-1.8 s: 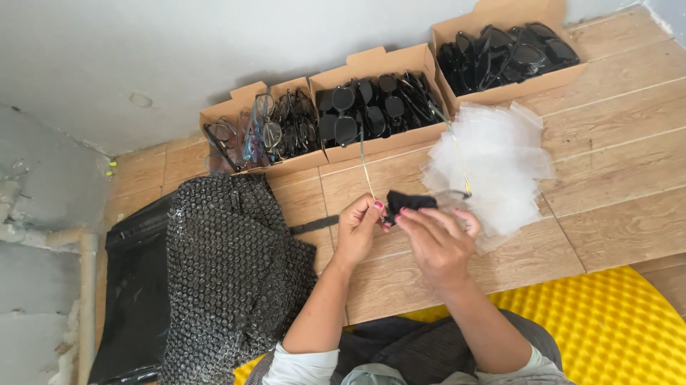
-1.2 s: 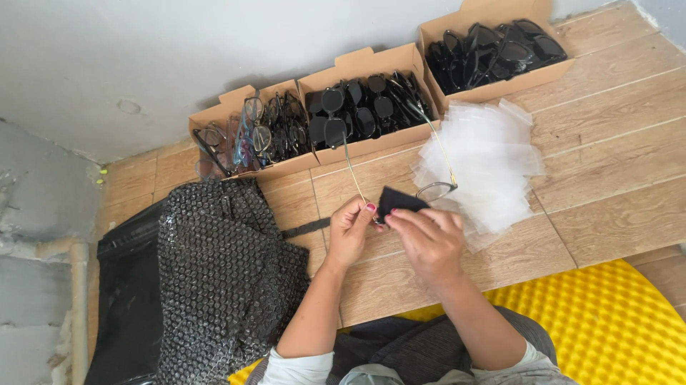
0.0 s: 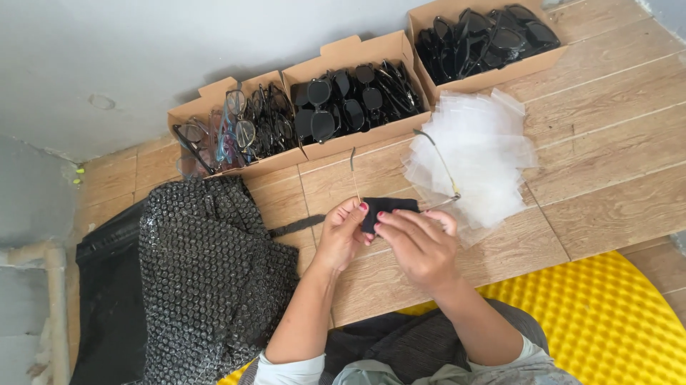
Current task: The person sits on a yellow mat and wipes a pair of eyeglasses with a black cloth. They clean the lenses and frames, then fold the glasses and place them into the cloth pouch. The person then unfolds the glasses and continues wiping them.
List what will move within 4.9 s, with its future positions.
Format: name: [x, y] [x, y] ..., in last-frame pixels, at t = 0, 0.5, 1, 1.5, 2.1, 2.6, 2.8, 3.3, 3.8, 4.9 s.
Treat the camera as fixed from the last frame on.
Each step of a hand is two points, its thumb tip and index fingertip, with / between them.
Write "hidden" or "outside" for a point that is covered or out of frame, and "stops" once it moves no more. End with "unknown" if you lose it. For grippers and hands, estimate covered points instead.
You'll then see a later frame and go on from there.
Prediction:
eyeglasses with gold arms and green tips: [414, 211] [398, 190] [401, 186] [398, 185] [399, 185] [400, 184] [400, 189] [385, 201] [389, 203] [386, 208]
black cleaning cloth: [388, 212] [391, 188] [388, 197] [379, 203] [384, 197] [382, 194] [400, 182] [410, 188] [404, 192] [414, 189]
left hand: [363, 203]/[366, 218] [352, 196]/[358, 209] [360, 200]/[364, 214] [358, 200]/[363, 215] [355, 201]/[361, 215] [354, 201]/[360, 215] [353, 201]/[360, 215] [343, 202]/[347, 217] [346, 205]/[350, 221] [348, 210]/[351, 224]
right hand: [386, 228]/[379, 227] [390, 215]/[378, 204] [392, 218]/[377, 211] [388, 220]/[369, 215] [394, 221]/[373, 212] [393, 217]/[378, 210] [402, 209]/[389, 201] [408, 203]/[395, 196] [408, 209]/[395, 205] [408, 201]/[402, 199]

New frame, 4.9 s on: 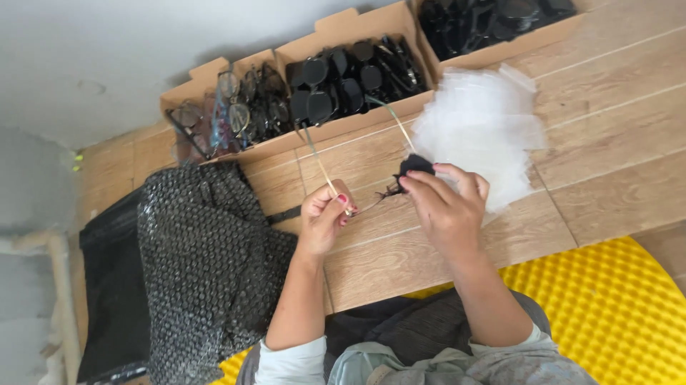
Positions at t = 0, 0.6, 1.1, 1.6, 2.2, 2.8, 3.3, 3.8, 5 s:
eyeglasses with gold arms and green tips: [384, 192] [402, 201] [381, 189] [386, 197] [387, 191] [411, 187] [408, 189] [412, 193] [388, 204]
black cleaning cloth: [413, 172] [385, 204] [400, 175] [422, 163] [477, 166] [414, 189] [405, 186] [410, 199] [405, 201]
left hand: [344, 195]/[348, 209] [350, 197]/[353, 212] [332, 189]/[338, 204] [340, 196]/[345, 210] [334, 186]/[340, 201] [371, 203]/[377, 216] [390, 214]/[388, 229] [385, 207]/[385, 210] [396, 216]/[392, 198]
right hand: [406, 185]/[400, 183] [379, 217]/[371, 216] [399, 194]/[385, 189] [414, 183]/[406, 182] [502, 176]/[500, 179] [412, 192]/[436, 198] [406, 197]/[429, 176] [401, 205]/[431, 169] [403, 202]/[422, 183]

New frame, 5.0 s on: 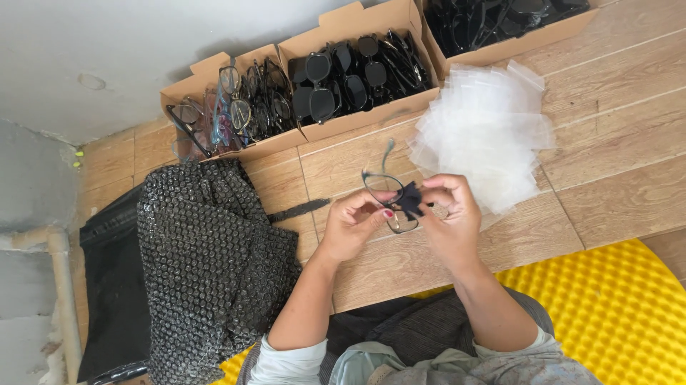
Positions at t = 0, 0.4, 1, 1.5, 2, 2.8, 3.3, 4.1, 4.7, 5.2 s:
eyeglasses with gold arms and green tips: [392, 203] [362, 186] [333, 175] [380, 195] [371, 192] [390, 203] [358, 206] [360, 211] [369, 210] [355, 201]
black cleaning cloth: [409, 200] [388, 198] [369, 193] [391, 207] [390, 208] [405, 209] [448, 187] [399, 241] [429, 200] [469, 179]
left hand: [400, 215]/[397, 197] [366, 189]/[360, 190] [337, 176]/[332, 176] [381, 206]/[381, 192] [370, 197]/[372, 185] [388, 211]/[390, 214] [358, 205]/[363, 202] [359, 217]/[367, 216] [370, 214]/[376, 212] [356, 203]/[361, 203]
right hand: [408, 201]/[428, 182] [401, 205]/[393, 200] [365, 228]/[354, 209] [401, 205]/[395, 196] [395, 215]/[393, 186] [419, 226]/[417, 189] [451, 188]/[465, 174] [390, 224]/[383, 216] [449, 172]/[444, 174] [498, 174]/[521, 172]

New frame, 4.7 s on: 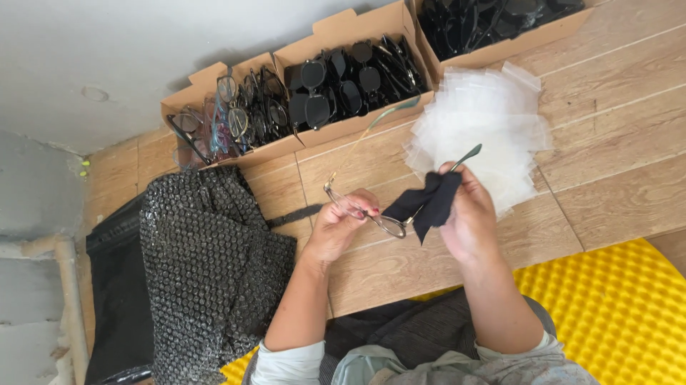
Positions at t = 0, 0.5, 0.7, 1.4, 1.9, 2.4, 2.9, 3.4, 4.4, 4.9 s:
eyeglasses with gold arms and green tips: [367, 213] [352, 205] [357, 188] [358, 180] [331, 182] [379, 228] [393, 234] [383, 230] [350, 189] [353, 180]
black cleaning cloth: [427, 202] [467, 180] [473, 200] [403, 233] [418, 223] [491, 180] [418, 198] [427, 198] [372, 212] [395, 200]
left hand: [368, 217]/[374, 215] [354, 207]/[359, 206] [355, 185]/[358, 181] [357, 177]/[361, 171] [328, 178]/[333, 176] [375, 225]/[385, 229] [389, 229]/[399, 233] [383, 222]/[393, 224] [353, 191]/[362, 192] [352, 181]/[363, 184]
right hand: [447, 174]/[441, 175] [496, 175]/[518, 172] [481, 200]/[495, 203] [399, 219]/[395, 215] [420, 215]/[415, 212] [515, 205]/[498, 171] [438, 197]/[422, 178] [436, 195]/[442, 163] [384, 228]/[372, 220] [395, 207]/[397, 212]

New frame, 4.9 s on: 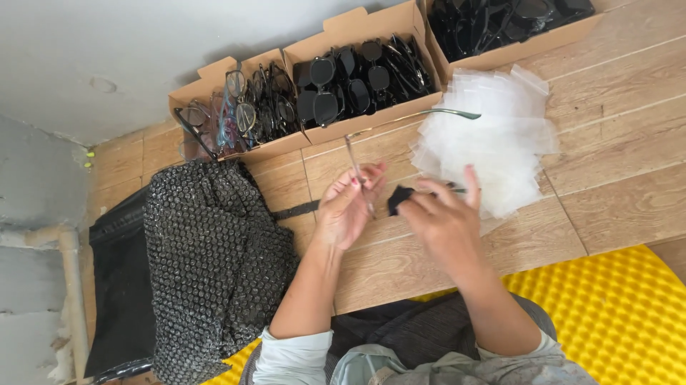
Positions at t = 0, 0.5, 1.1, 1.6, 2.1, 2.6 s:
eyeglasses with gold arms and green tips: [359, 178] [359, 175] [360, 179] [352, 188] [376, 188] [403, 200]
black cleaning cloth: [400, 199] [397, 202] [478, 175] [375, 204] [393, 207] [417, 199]
left hand: [358, 179]/[368, 182] [354, 175]/[359, 175] [362, 182]/[368, 177] [349, 181]/[360, 188] [366, 186]/[375, 187] [398, 200]/[400, 210]
right hand: [400, 206]/[401, 211] [403, 206]/[401, 208] [477, 187]/[472, 187] [380, 243]/[369, 211] [389, 224]/[396, 206] [446, 220]/[409, 181]

